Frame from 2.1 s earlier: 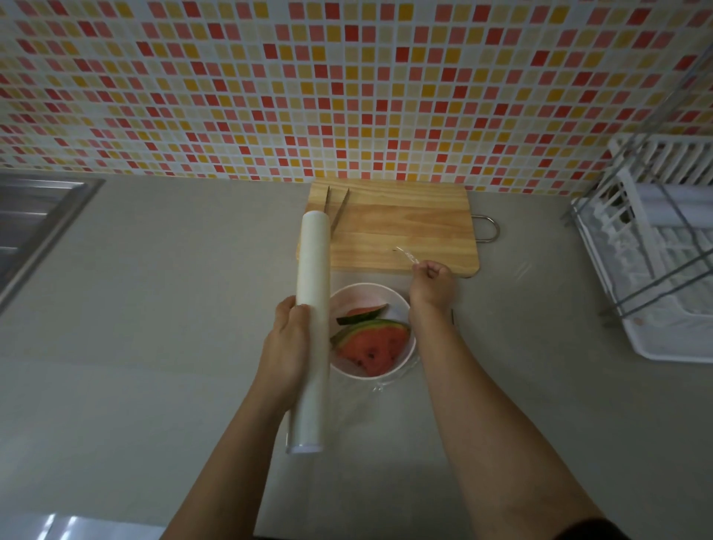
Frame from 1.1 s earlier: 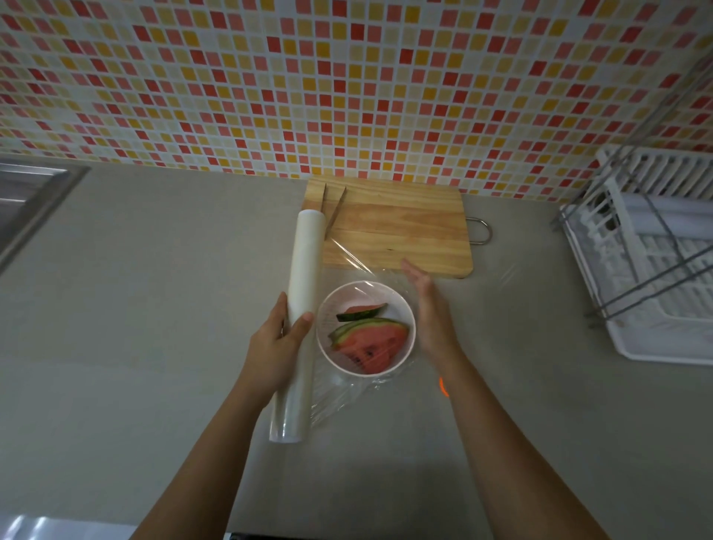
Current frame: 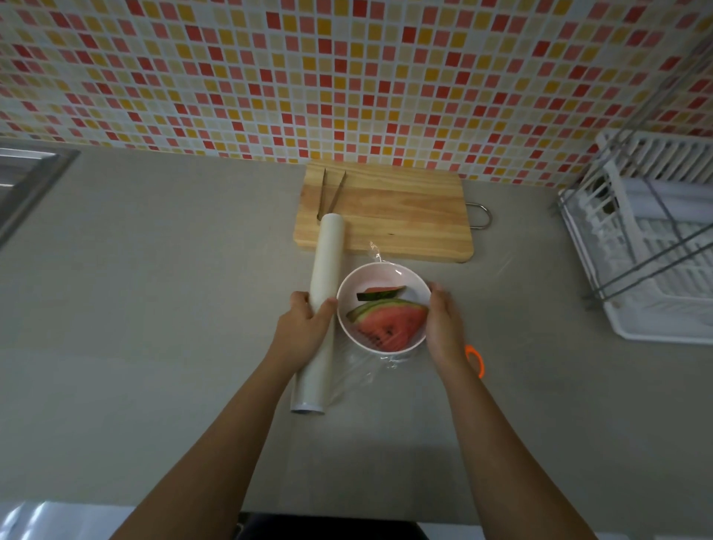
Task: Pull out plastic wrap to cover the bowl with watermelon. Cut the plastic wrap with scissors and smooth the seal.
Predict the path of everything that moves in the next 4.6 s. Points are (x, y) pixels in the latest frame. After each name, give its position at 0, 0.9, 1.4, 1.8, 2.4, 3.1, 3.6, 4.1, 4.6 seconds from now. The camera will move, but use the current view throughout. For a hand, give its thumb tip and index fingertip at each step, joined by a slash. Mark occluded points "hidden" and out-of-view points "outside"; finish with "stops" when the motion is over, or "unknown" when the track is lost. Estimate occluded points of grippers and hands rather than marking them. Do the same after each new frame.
roll of plastic wrap: (322, 308) (321, 291) (319, 289) (314, 289) (315, 285) (316, 287) (320, 281) (309, 284) (310, 288)
white bowl of watermelon slices: (384, 308) (394, 289) stops
orange-handled scissors: (470, 351) (470, 351) (470, 351) (470, 351) (470, 351) (467, 363) (359, 416) (269, 527) outside
left hand: (332, 296)/(316, 302) (336, 326)/(323, 315) (331, 338)/(321, 329) (316, 330)/(310, 350) (312, 333)/(306, 346) (315, 335)/(306, 354) (319, 328)/(309, 349) (313, 328)/(306, 353) (310, 328)/(305, 352)
right hand: (439, 288)/(419, 289) (442, 276)/(425, 281) (445, 272)/(429, 277) (444, 272)/(427, 280) (442, 268)/(423, 280) (462, 349)/(475, 354) (376, 374)/(388, 353) (330, 414)/(334, 431) (320, 427)/(322, 449)

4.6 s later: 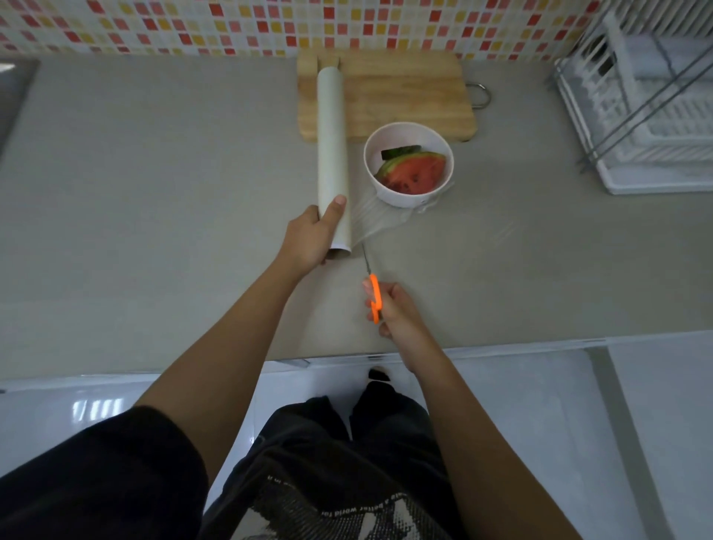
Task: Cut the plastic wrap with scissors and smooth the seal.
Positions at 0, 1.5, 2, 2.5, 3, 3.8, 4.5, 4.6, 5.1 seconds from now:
roll of plastic wrap: (333, 158) (331, 159) (329, 160) (328, 158) (327, 161) (319, 183) (291, 199) (283, 201) (244, 204)
orange-handled scissors: (371, 276) (361, 251) (354, 251) (352, 244) (352, 220) (340, 174) (315, 142) (313, 139) (311, 196)
left hand: (340, 195)/(334, 226) (332, 187)/(328, 222) (330, 189)/(325, 224) (329, 190)/(326, 225) (329, 193)/(328, 225) (309, 210)/(318, 233) (260, 220)/(272, 249) (252, 221)/(265, 250) (212, 221)/(229, 233)
right hand: (361, 278)/(366, 293) (354, 259)/(355, 266) (342, 255)/(347, 270) (341, 244)/(343, 262) (346, 221)/(348, 240) (330, 172)/(327, 190) (300, 131)/(302, 164) (297, 127)/(297, 160) (294, 203)/(306, 215)

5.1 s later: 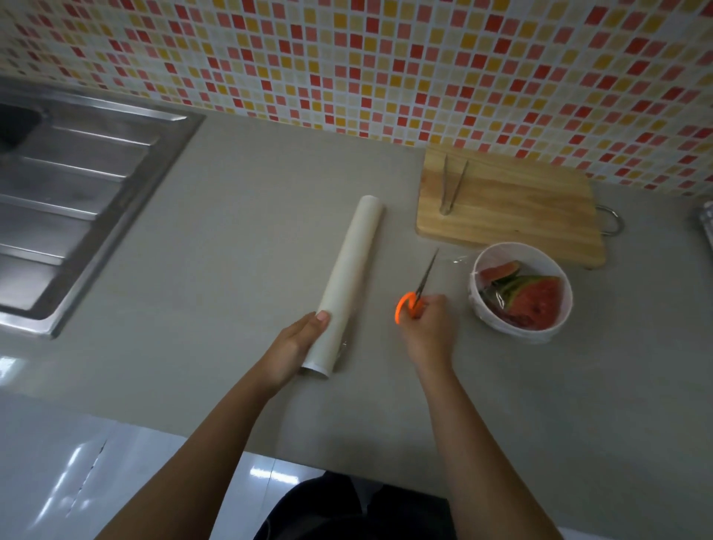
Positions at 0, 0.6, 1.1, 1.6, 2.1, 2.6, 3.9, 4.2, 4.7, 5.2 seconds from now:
white bowl of watermelon slices: (521, 288) (521, 288) (521, 288) (501, 295) (486, 322) (488, 323) (492, 316) (493, 310) stops
orange-handled scissors: (418, 294) (370, 327) (381, 319) stops
left hand: (327, 313)/(334, 320) (327, 319)/(317, 318) (335, 279)/(354, 287) (426, 267)/(445, 282) (442, 263)/(466, 286) (445, 260)/(453, 282) (435, 289)/(460, 304) (446, 281)/(456, 297) (408, 283)/(420, 285) (460, 247)/(454, 276)
right hand: (403, 302)/(410, 315) (366, 332)/(378, 335) (636, 263)/(612, 271) (595, 277)/(536, 290) (550, 263)/(519, 277) (532, 259)/(523, 267) (532, 270)/(524, 284) (550, 272)/(536, 288) (540, 279)/(531, 284) (538, 271)/(531, 281)

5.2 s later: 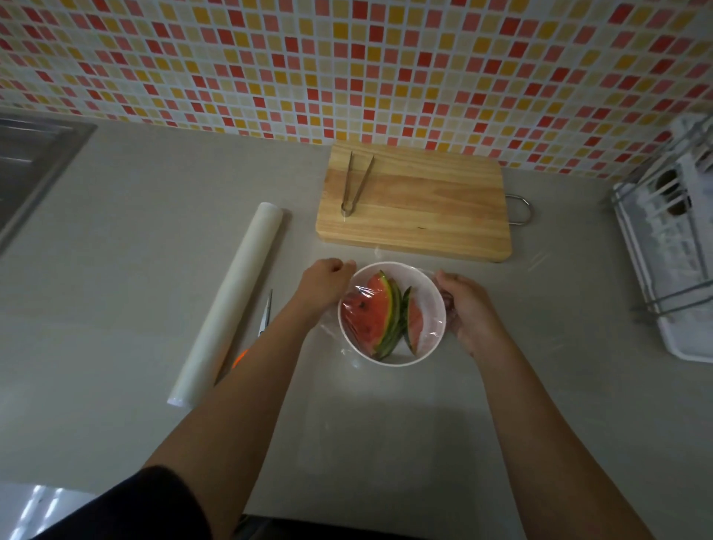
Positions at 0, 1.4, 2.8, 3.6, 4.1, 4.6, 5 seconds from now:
left hand: (351, 253)/(351, 283) (355, 241)/(356, 263) (353, 279)/(360, 258) (348, 280)/(357, 260) stops
right hand: (433, 272)/(425, 284) (428, 263)/(414, 271) (424, 278)/(417, 276) (479, 293)/(457, 296) (460, 302)/(440, 315) (470, 320)/(459, 314) (457, 289)/(447, 273)

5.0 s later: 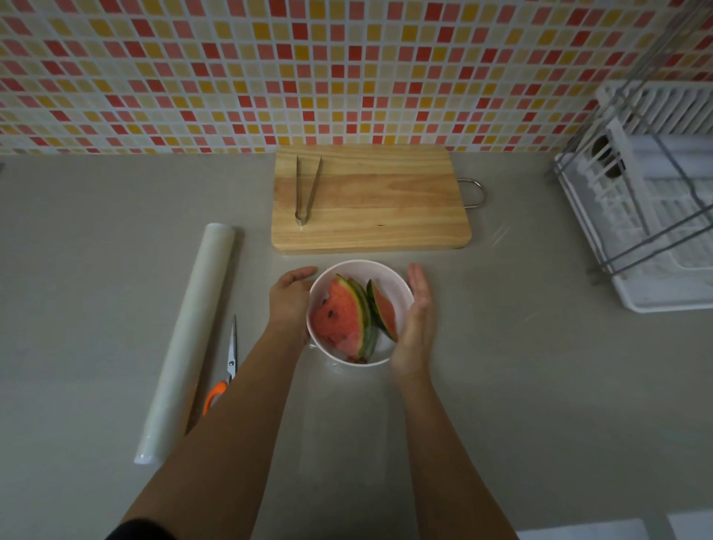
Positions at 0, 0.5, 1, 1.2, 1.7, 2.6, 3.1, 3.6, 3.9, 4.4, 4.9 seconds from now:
left hand: (316, 289)/(316, 272) (313, 290)/(312, 274) (311, 293)/(312, 274) (318, 288)/(313, 279) (283, 283)/(286, 292) (315, 269)/(336, 260) (298, 265)/(341, 270) (298, 300)/(311, 276) (269, 280)/(294, 273) (253, 298)/(286, 299) (323, 266)/(344, 286)
right hand: (420, 285)/(409, 267) (420, 289)/(418, 277) (406, 244)/(363, 263) (413, 246)/(377, 280) (418, 247)/(382, 276) (415, 254)/(368, 262) (419, 257)/(371, 266) (408, 253)/(370, 255) (417, 265)/(374, 271) (433, 309)/(405, 317) (406, 261)/(396, 295)

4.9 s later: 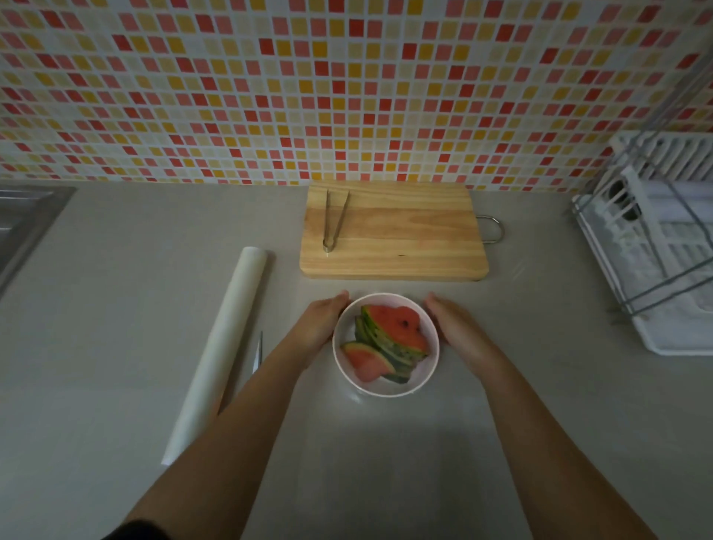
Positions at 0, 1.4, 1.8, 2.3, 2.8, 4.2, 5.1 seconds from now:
left hand: (348, 291)/(366, 311) (360, 298)/(362, 286) (348, 290)/(372, 285) (356, 282)/(383, 294) (349, 281)/(369, 285) (330, 314)/(359, 306) (313, 306)/(349, 312)
right hand: (426, 291)/(415, 322) (414, 302)/(413, 288) (429, 289)/(396, 284) (420, 278)/(382, 292) (442, 278)/(398, 288) (456, 336)/(427, 310) (433, 304)/(406, 306)

